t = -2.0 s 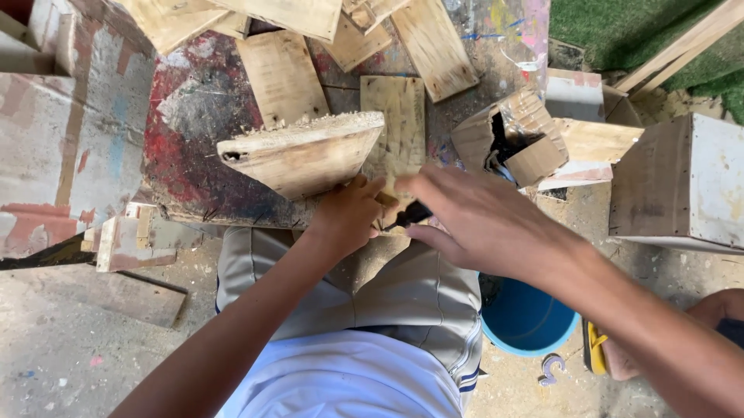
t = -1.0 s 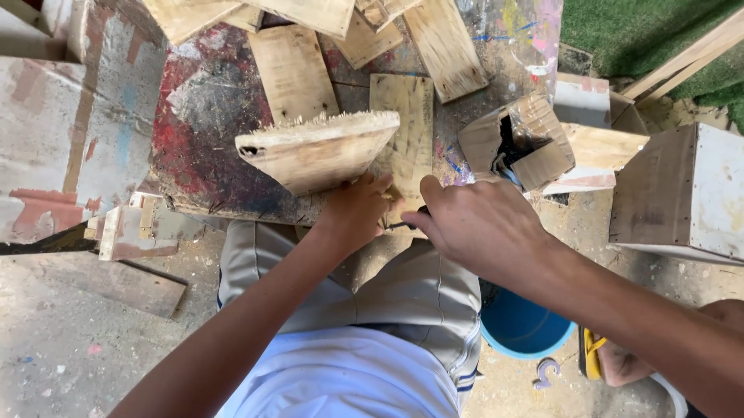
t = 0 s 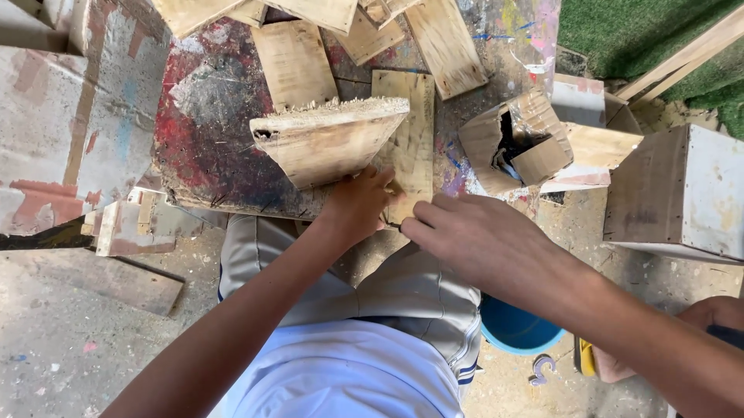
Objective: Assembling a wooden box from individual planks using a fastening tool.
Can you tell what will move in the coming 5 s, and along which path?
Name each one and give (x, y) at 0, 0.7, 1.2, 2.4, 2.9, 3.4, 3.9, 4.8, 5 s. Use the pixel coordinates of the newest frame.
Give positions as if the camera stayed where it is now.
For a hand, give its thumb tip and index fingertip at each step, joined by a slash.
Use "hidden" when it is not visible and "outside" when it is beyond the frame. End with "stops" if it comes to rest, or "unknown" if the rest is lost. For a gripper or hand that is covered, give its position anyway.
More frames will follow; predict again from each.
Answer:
black-handled screwdriver: (403, 228) (413, 218) (402, 228) (406, 224) (412, 206) (412, 212) (391, 228) (402, 224) (417, 206)
left hand: (379, 226)/(389, 202) (377, 230)/(385, 211) (378, 227)/(384, 212) (380, 225)/(388, 210) (380, 216)/(391, 211) (387, 211)/(389, 216) (378, 209)/(392, 210) (374, 203)/(388, 199) (379, 199)/(389, 196)
right hand: (421, 243)/(418, 230) (417, 235)/(421, 208) (416, 240)/(419, 223) (421, 226)/(422, 215) (417, 209)/(440, 194) (429, 227)/(425, 199) (425, 236)/(409, 226) (420, 242)/(430, 224) (427, 208)/(448, 191)

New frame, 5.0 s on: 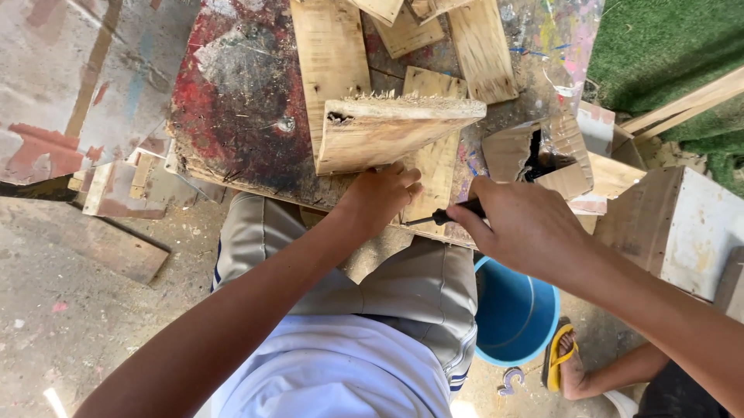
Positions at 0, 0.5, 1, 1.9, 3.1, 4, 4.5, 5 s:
black-handled screwdriver: (443, 216) (438, 217) (436, 224) (435, 217) (438, 216) (440, 220) (458, 226) (505, 216)
left hand: (398, 201)/(408, 200) (395, 202)/(411, 195) (383, 202)/(414, 188) (381, 205)/(416, 190) (393, 206)/(410, 202) (390, 215)/(417, 192) (376, 214)/(418, 188) (394, 232)/(419, 189)
right hand: (455, 220)/(476, 205) (461, 227)/(456, 204) (476, 221)/(457, 217) (437, 218)/(464, 208) (440, 222)/(457, 205) (447, 212)/(466, 209) (470, 225)/(477, 217) (532, 243)/(525, 225)

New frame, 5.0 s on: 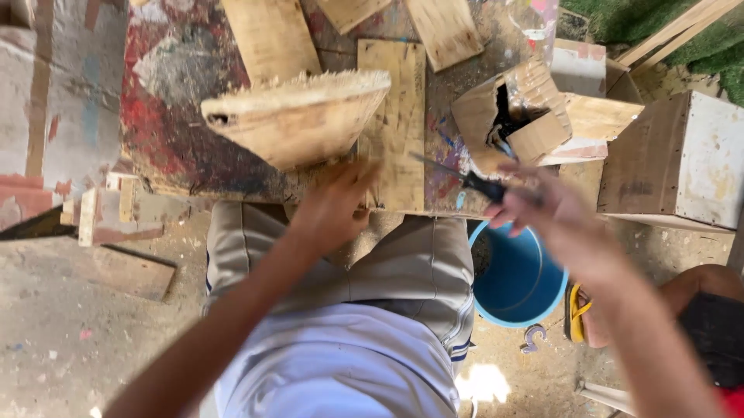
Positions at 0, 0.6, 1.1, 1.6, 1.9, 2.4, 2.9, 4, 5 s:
narrow yellowish wooden plank: (391, 125) (435, 122) (425, 126) (460, 129) (462, 133) (439, 146) (380, 171) (389, 172) (390, 170)
black-handled screwdriver: (471, 180) (460, 216) (487, 192) (535, 193) (507, 179) (482, 210) (463, 259) outside (545, 21)
silver screw: (370, 208) (396, 199) (423, 191) (465, 145) (464, 149) (438, 192) hidden hidden hidden
left hand: (366, 214)/(382, 166) (423, 182)/(419, 184) (421, 152)/(401, 151) (440, 130)/(432, 135) (435, 131)/(429, 137) (423, 159)/(416, 158) (355, 203)/(336, 191) (363, 189)/(351, 180) (360, 187)/(346, 174)
right hand: (500, 204)/(494, 185) (441, 209)/(433, 225) (464, 186)/(450, 206) (491, 199)/(482, 187) (457, 187)/(458, 174) (443, 211)/(432, 219) (452, 255)/(452, 276) (560, 7)/(562, 7) (541, 22)/(539, 19)

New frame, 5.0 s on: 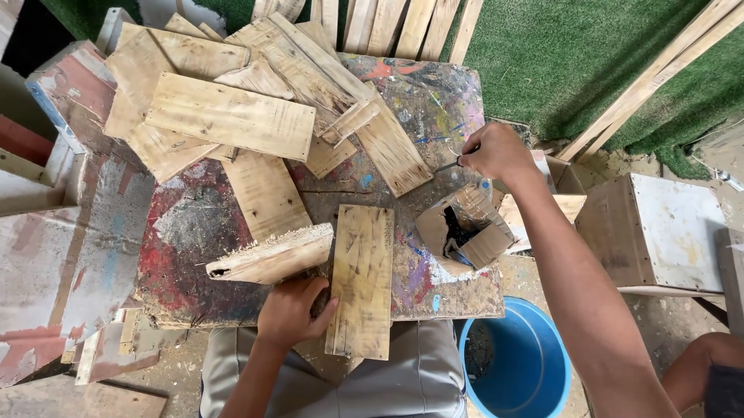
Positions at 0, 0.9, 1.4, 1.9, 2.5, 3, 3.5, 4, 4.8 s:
narrow yellowish wooden plank: (362, 281) (360, 283) (365, 276) (371, 270) (347, 280) (306, 278) (353, 283) (369, 288) (361, 280)
black-handled screwdriver: (463, 159) (458, 157) (631, 177) (528, 399) (490, 381) (494, 386) (486, 388) (467, 391) (451, 342)
silver screw: hidden hidden hidden (359, 355) (334, 361) (302, 378) (345, 371) (346, 365) (349, 354)
silver screw: hidden hidden hidden hidden hidden hidden hidden (429, 373) (384, 354)
left hand: (336, 300)/(324, 289) (333, 299)/(324, 287) (336, 299)/(324, 286) (345, 293)/(334, 281) (326, 290)/(311, 282) (294, 302)/(274, 290) (328, 308)/(313, 293) (352, 347)/(347, 300) (345, 362)/(359, 308)
right hand: (460, 160)/(459, 158) (487, 98)/(480, 130) (627, 144)/(615, 178) (493, 378)/(494, 379) (455, 361)/(451, 363) (460, 365)/(458, 370) (504, 352)/(503, 358) (439, 380)/(438, 371) (397, 360)/(392, 364)

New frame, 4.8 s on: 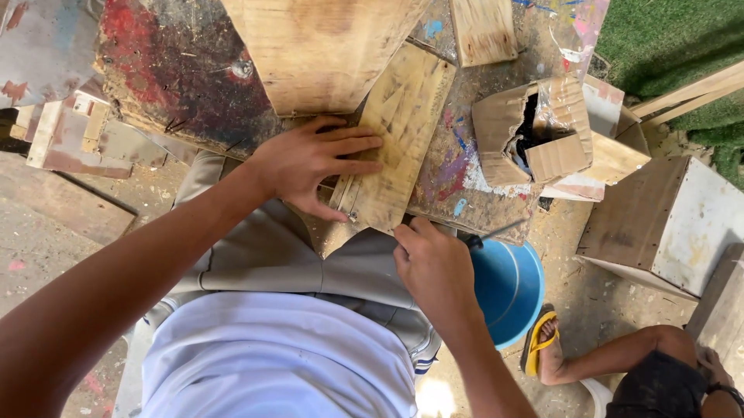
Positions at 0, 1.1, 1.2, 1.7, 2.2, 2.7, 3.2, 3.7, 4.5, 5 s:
narrow yellowish wooden plank: (395, 137) (393, 133) (393, 133) (402, 136) (407, 142) (409, 127) (404, 124) (402, 130) (406, 133) (407, 132)
black-handled screwdriver: (475, 242) (476, 230) (476, 235) (470, 235) hidden hidden hidden (491, 281) (460, 242) (462, 238)
silver screw: (392, 231) (391, 230) (391, 231) (396, 230) (400, 229) (405, 227) (388, 224) (400, 227) (407, 223) (410, 222)
left hand: (345, 223)/(380, 170) (349, 222)/(383, 166) (349, 223)/(382, 167) (354, 225)/(390, 169) (355, 224)/(385, 181) (405, 227)/(413, 212) (395, 227)/(394, 217) (402, 225)/(397, 227) (407, 227)/(399, 226) (408, 224)/(401, 225)
right hand: (404, 241)/(397, 243) (404, 224)/(396, 223) (406, 225)/(398, 226) (405, 230)/(396, 231) (402, 231)/(396, 228) (414, 229)/(401, 214) (404, 231)/(398, 214) (500, 233)/(487, 226) (505, 190)/(479, 204) (504, 177)/(479, 194)

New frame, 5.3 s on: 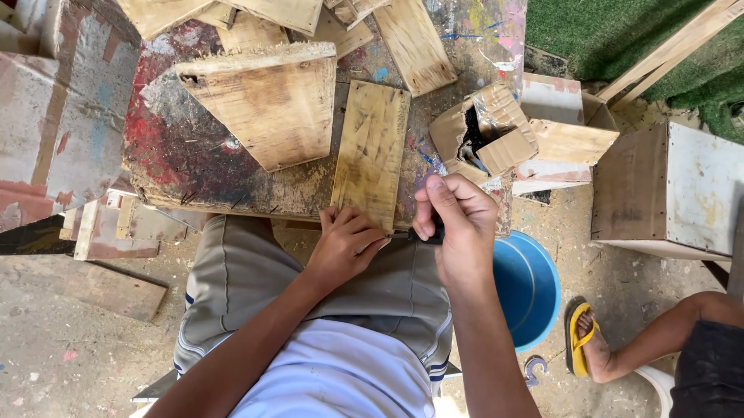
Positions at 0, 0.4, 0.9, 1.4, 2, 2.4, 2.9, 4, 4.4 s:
left hand: (387, 236)/(383, 238) (385, 236)/(383, 239) (386, 238)/(383, 240) (376, 245)/(384, 229) (378, 243)/(383, 228) (377, 242)/(384, 228) (384, 237)/(383, 237) (380, 240)/(386, 225) (375, 240)/(386, 219)
right hand: (433, 179)/(419, 196) (427, 180)/(414, 197) (405, 223)/(407, 199) (431, 241)/(418, 224) (407, 236)/(409, 219) (405, 245)/(414, 225) (410, 234)/(417, 218) (413, 240)/(398, 213) (403, 239)/(404, 217)

